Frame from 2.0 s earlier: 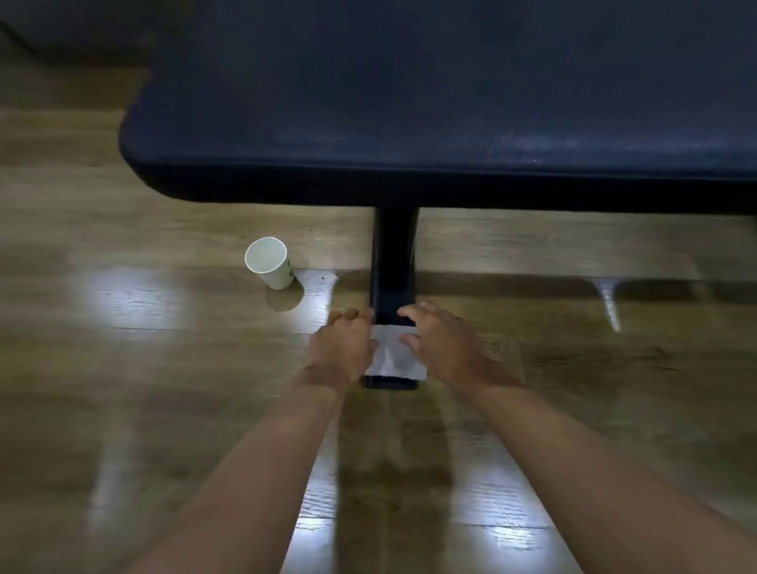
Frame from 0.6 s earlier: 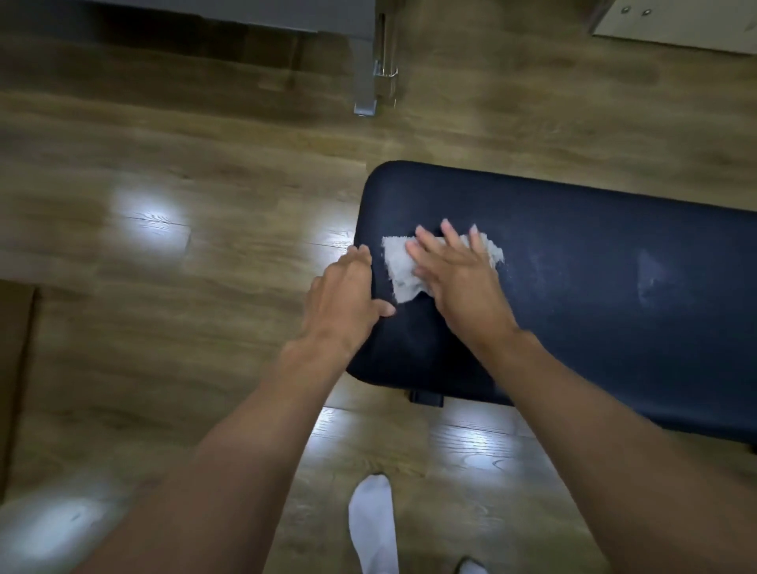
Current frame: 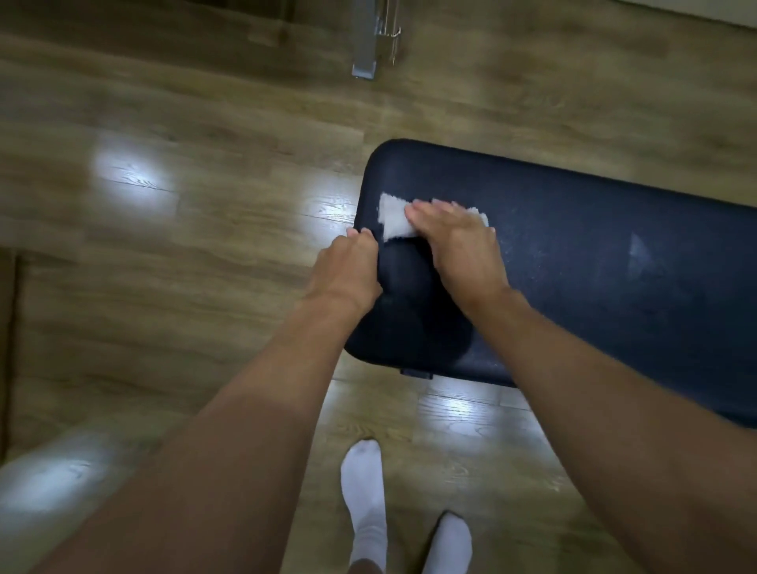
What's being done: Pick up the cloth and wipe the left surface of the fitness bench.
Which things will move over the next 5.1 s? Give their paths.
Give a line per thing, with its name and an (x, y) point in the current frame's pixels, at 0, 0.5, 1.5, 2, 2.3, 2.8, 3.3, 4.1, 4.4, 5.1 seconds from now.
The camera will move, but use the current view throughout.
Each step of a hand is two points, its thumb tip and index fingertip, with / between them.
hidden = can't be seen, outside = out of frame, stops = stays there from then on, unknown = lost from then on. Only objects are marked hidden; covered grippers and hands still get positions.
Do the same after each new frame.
white cloth: (420, 218) (383, 265) (369, 208) (401, 204) (422, 215) (430, 211) (468, 219) (457, 238) (470, 246) (509, 154)
left hand: (369, 280)/(363, 243) (355, 279)/(366, 234) (354, 277)/(355, 240) (344, 260)/(354, 218) (346, 263)/(357, 221) (347, 263)/(353, 222) (349, 264)/(355, 223) (406, 282)/(390, 189) (408, 307)/(409, 191) (410, 308)/(408, 192)
right hand: (436, 226)/(414, 206) (417, 285)/(405, 276) (398, 234)/(383, 225) (428, 186)/(420, 190) (441, 216)/(432, 197) (437, 226)/(434, 204) (497, 193)/(494, 180) (475, 282)/(457, 241) (503, 286)/(469, 246) (523, 198)/(510, 165)

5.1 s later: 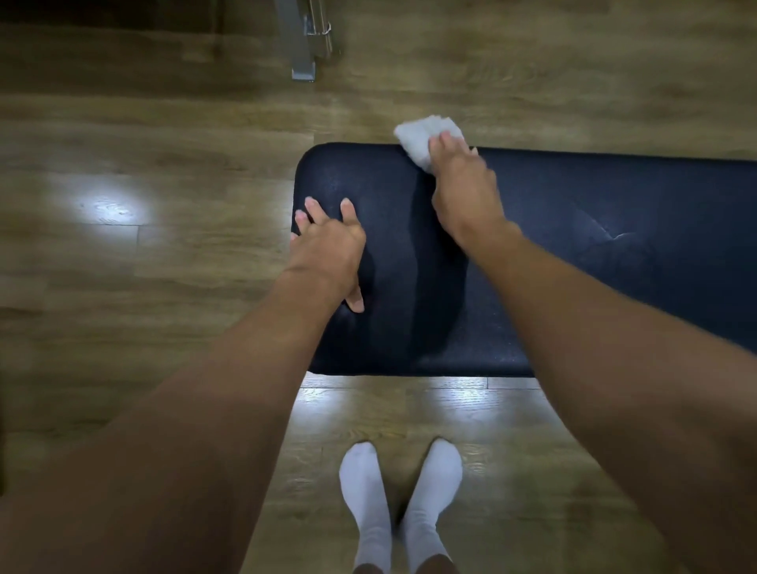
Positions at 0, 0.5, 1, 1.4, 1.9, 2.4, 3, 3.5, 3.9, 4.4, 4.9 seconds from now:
white cloth: (433, 144) (474, 228) (493, 332) (506, 240) (511, 150) (543, 175) (566, 208) (580, 322) (586, 210) (591, 149) (628, 235)
left hand: (360, 315)/(341, 197) (397, 291)/(389, 190) (395, 293)/(387, 192) (397, 294)/(390, 190) (397, 295)/(389, 190) (396, 292)/(390, 190) (395, 292)/(389, 189) (396, 294)/(389, 190) (397, 294)/(388, 190) (396, 292)/(386, 192) (545, 282)/(550, 189)
right hand: (457, 185)/(440, 154) (497, 272)/(473, 227) (539, 381)/(493, 334) (534, 286)/(512, 240) (530, 181)/(520, 140) (562, 224)/(547, 179) (587, 250)/(566, 205) (616, 377)/(585, 326) (608, 259)/(593, 214) (619, 192)/(606, 148) (652, 282)/(627, 237)

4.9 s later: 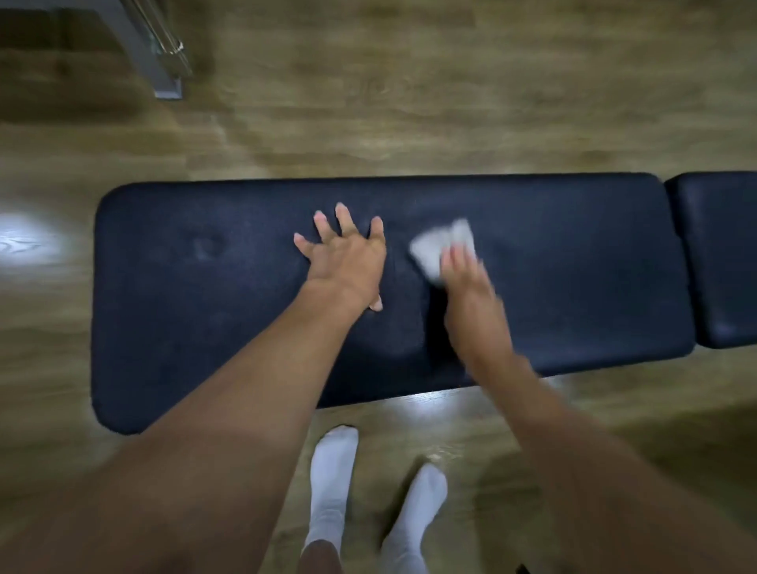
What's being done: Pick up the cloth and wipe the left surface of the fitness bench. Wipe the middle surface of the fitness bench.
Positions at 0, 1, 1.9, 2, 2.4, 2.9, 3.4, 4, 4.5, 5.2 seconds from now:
white cloth: (446, 253) (480, 295) (496, 278) (489, 195) (517, 345) (515, 262) (503, 175) (510, 174) (553, 275) (561, 257)
left hand: (373, 306)/(372, 214) (371, 304)/(368, 210) (373, 303)/(367, 210) (373, 305)/(367, 210) (374, 305)/(369, 209) (372, 305)/(368, 209) (370, 305)/(367, 211) (370, 306)/(366, 211) (485, 301)/(486, 216) (483, 300)/(482, 214)
right hand: (468, 296)/(447, 255) (513, 340)/(483, 297) (517, 320)/(494, 283) (503, 234)/(492, 201) (556, 396)/(517, 353) (540, 311)/(519, 264) (517, 203)/(512, 168) (519, 206)/(513, 170) (576, 316)/(548, 279) (577, 291)/(554, 255)

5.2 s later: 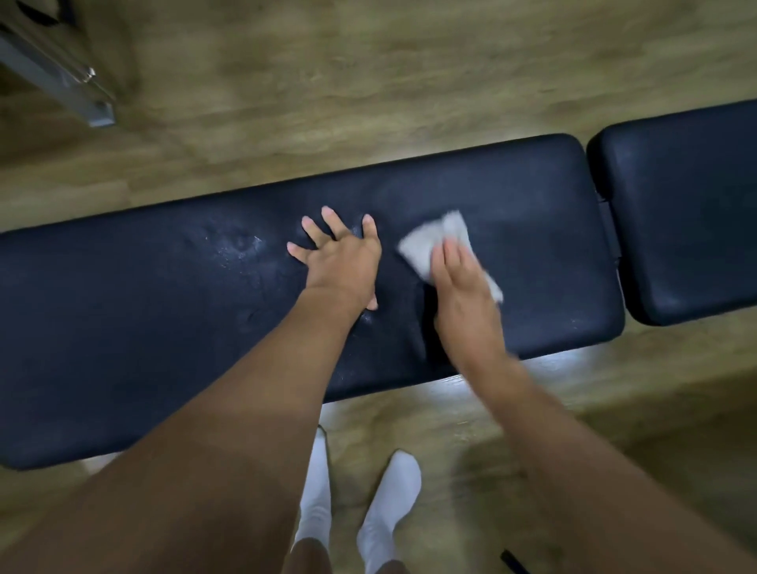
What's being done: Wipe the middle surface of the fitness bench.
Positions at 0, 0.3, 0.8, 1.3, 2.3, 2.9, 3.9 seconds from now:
white cloth: (442, 250) (445, 230) (445, 156) (474, 240) (503, 240) (511, 169) (557, 277)
left hand: (371, 303)/(362, 211) (371, 304)/(363, 212) (369, 306)/(363, 213) (370, 301)/(363, 211) (379, 299)/(362, 210) (459, 298)/(437, 197) (459, 297)/(436, 197)
right hand: (457, 286)/(441, 247) (465, 274)/(449, 227) (457, 192)/(451, 150) (488, 282)/(471, 236) (530, 294)/(504, 241) (537, 208)/(509, 172) (593, 328)/(555, 275)

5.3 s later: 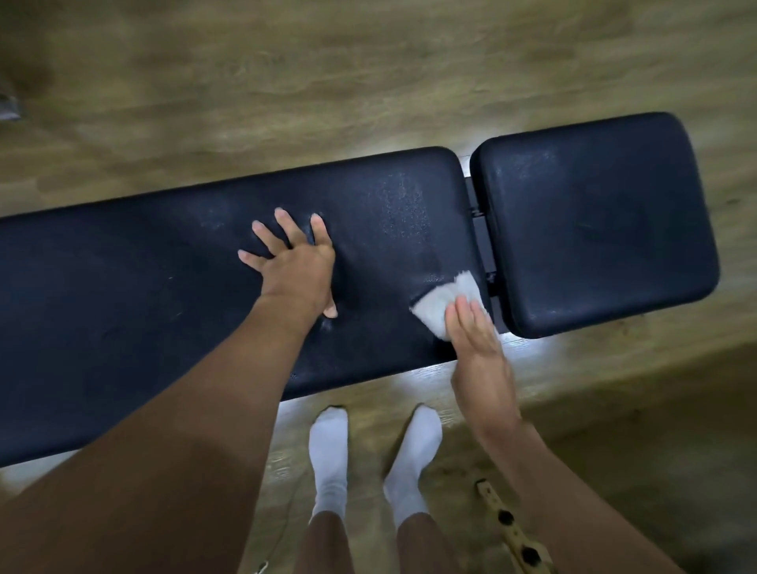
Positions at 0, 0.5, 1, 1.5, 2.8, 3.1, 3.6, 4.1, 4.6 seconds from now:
white cloth: (453, 307) (444, 215) (452, 221) (439, 222) (419, 327) (372, 171) (356, 279) (329, 350) (284, 211)
left hand: (334, 312)/(311, 213) (332, 311)/(311, 210) (333, 310)/(310, 210) (332, 310)/(309, 210) (295, 327)/(274, 233) (271, 337)/(268, 241) (269, 335)/(266, 241) (263, 343)/(227, 257) (236, 364)/(206, 274)
right hand: (478, 366)/(450, 308) (453, 220)/(441, 196) (441, 245)/(435, 198) (442, 238)/(436, 197) (433, 363)/(415, 324) (367, 193)/(373, 148) (352, 307)/(349, 268) (347, 385)/(327, 337) (288, 246)/(284, 190)

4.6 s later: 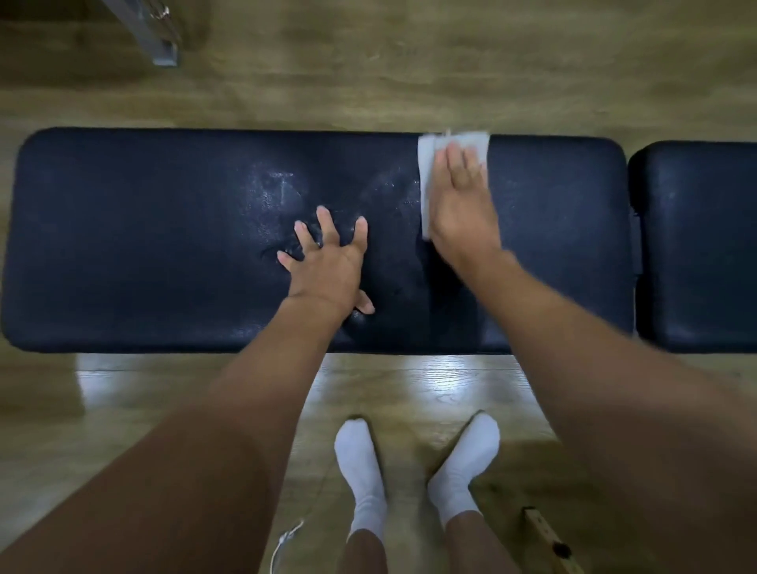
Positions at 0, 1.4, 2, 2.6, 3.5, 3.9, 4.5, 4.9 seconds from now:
white cloth: (450, 172) (360, 189) (335, 143) (307, 150) (250, 178) (222, 220) (185, 284) (157, 187)
left hand: (368, 309)/(360, 217) (313, 317)/(312, 221) (248, 312)/(256, 215) (194, 317)/(198, 219) (190, 314)/(195, 219) (140, 323)/(118, 236) stops
right hand: (442, 207)/(455, 151) (363, 223)/(359, 172) (333, 167)/(331, 120) (309, 173)/(307, 131) (259, 203)/(253, 154) (233, 245)/(216, 196) (196, 307)/(182, 271) (172, 221)/(153, 171)

